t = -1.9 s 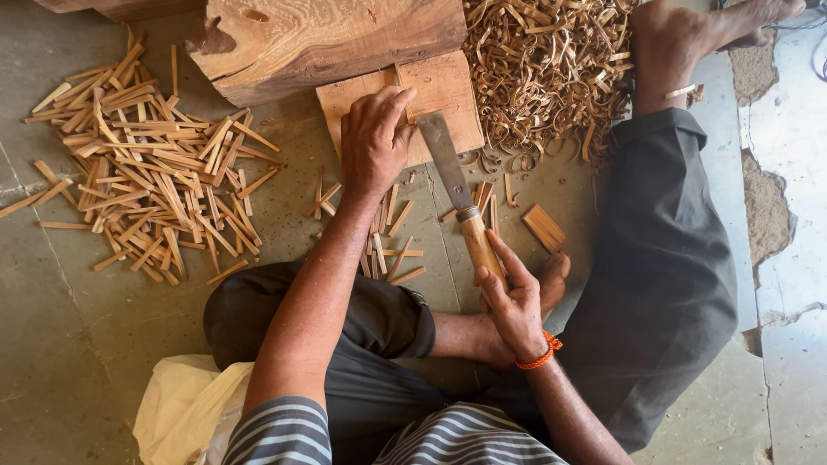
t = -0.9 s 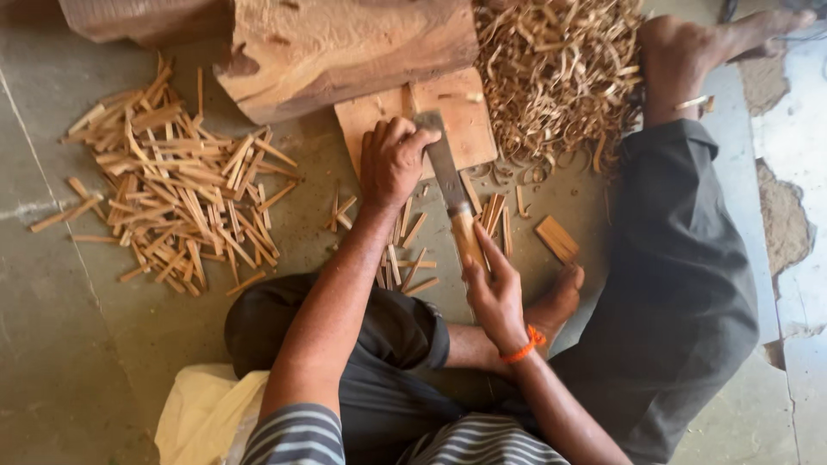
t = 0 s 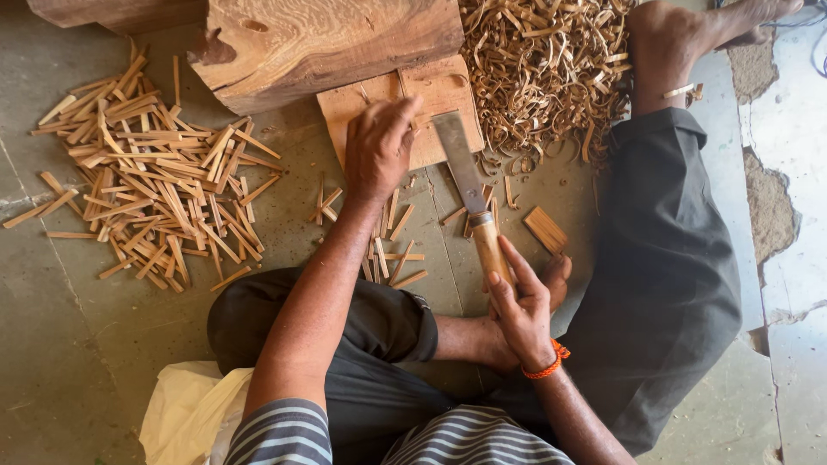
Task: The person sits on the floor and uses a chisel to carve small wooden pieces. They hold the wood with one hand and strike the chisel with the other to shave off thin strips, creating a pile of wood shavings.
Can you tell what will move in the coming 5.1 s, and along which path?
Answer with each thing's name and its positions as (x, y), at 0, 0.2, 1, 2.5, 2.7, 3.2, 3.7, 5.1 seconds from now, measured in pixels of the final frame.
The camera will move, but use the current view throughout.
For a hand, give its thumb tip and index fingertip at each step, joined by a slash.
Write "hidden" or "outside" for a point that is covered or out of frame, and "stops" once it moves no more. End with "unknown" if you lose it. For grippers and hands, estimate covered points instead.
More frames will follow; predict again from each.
wooden-handled chisel: (478, 214) (463, 216) (484, 162) (498, 203) (497, 209) (488, 208) (460, 203) (465, 204)
thin wooden strip: hidden hidden hidden (427, 186) (418, 136) (402, 84) (403, 86) (406, 90)
left hand: (418, 128)/(415, 95) (410, 128)/(415, 113) (408, 125)/(407, 105) (430, 195)/(427, 188) (418, 142)/(419, 128) (410, 117)/(409, 103) stops
right hand: (491, 277)/(502, 241) (477, 277)/(486, 240) (489, 225)/(498, 189) (507, 252)/(509, 221) (503, 256)/(506, 226) (498, 266)/(508, 233) (476, 261)/(482, 226) (481, 259)/(487, 227)

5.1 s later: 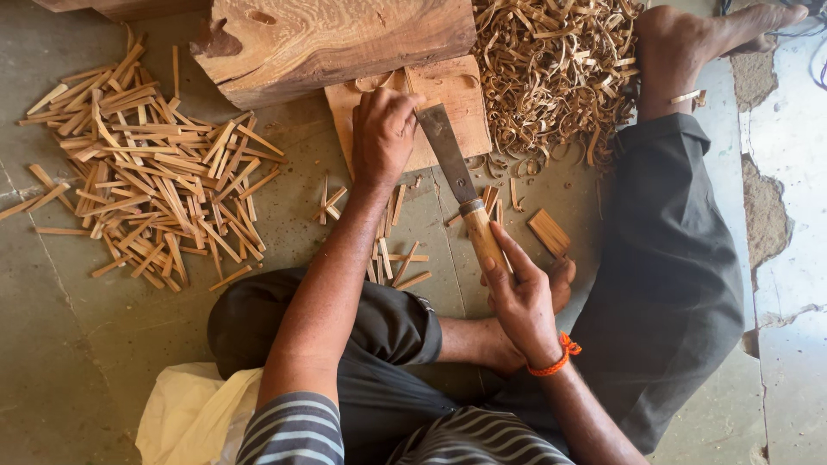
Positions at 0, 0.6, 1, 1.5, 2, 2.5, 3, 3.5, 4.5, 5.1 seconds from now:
wooden-handled chisel: (470, 204) (472, 165) (482, 207) (452, 168) (445, 166) (479, 194) (444, 166) (446, 174) (472, 202) (455, 188)
left hand: (414, 113)/(417, 99) (427, 114)/(419, 91) (423, 114)/(416, 102) (419, 118)/(425, 105) (419, 115)/(424, 102) (420, 113)/(418, 98) (418, 111)/(425, 104) (423, 114)/(426, 116) (413, 117)/(413, 95) (414, 114)/(419, 105)
right hand: (487, 263)/(492, 228) (485, 223)/(486, 190) (497, 267)/(503, 229) (465, 227)/(475, 191) (453, 223)/(466, 184) (491, 252)/(500, 217) (453, 217)/(465, 179) (460, 225)/(469, 191) (488, 264)/(495, 226) (466, 246)/(476, 208)

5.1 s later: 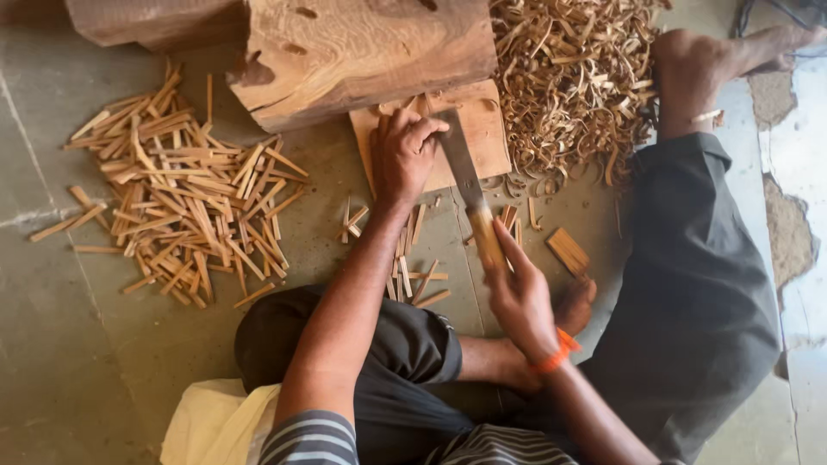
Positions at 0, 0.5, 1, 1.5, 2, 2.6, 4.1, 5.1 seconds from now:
wooden-handled chisel: (477, 207) (461, 189) (504, 239) (511, 262) (514, 225) (510, 221) (505, 205) (535, 202)
thin wooden strip: (428, 106) (428, 94) (347, 99) hidden hidden hidden hidden hidden
thin wooden strip: hidden hidden hidden hidden hidden (432, 199) (442, 91) (446, 96)
left hand: (437, 136)/(443, 128) (433, 134)/(439, 128) (351, 128)/(342, 119) (502, 122)/(492, 121) (406, 193)/(402, 191) (430, 187)/(425, 186) (450, 126)/(456, 99) (455, 131)/(456, 121)
right hand: (488, 263)/(498, 225) (469, 236)/(480, 201) (512, 293)/(516, 254) (521, 309)/(525, 275) (530, 268)/(528, 247) (519, 268)/(517, 239) (523, 259)/(525, 228) (546, 261)/(549, 226)

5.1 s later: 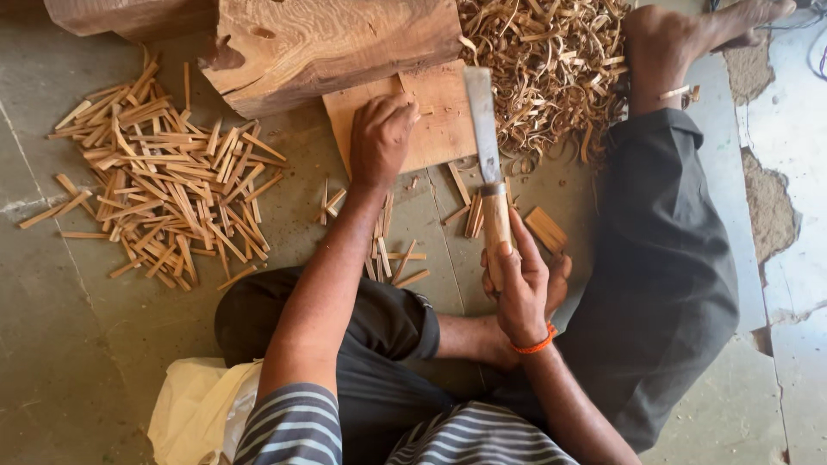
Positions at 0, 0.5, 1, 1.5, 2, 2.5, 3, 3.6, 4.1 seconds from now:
wooden-handled chisel: (492, 187) (474, 205) (458, 200) (493, 176) (489, 200) (461, 204) (471, 181) (498, 200) (500, 203)
left hand: (414, 120)/(414, 111) (416, 118)/(416, 98) (414, 111)/(421, 111) (422, 121)/(416, 105) (414, 118)/(422, 104) (413, 119)/(420, 118) (401, 110)/(402, 104) (387, 91)/(376, 95) (392, 110)/(389, 115)
right hand: (504, 247)/(509, 212) (489, 262)/(497, 228) (469, 250)/(477, 216) (498, 236)/(505, 202) (499, 256)/(506, 225) (472, 259)/(481, 223) (478, 239)/(487, 205) (505, 254)/(514, 220) (507, 254)/(515, 221)

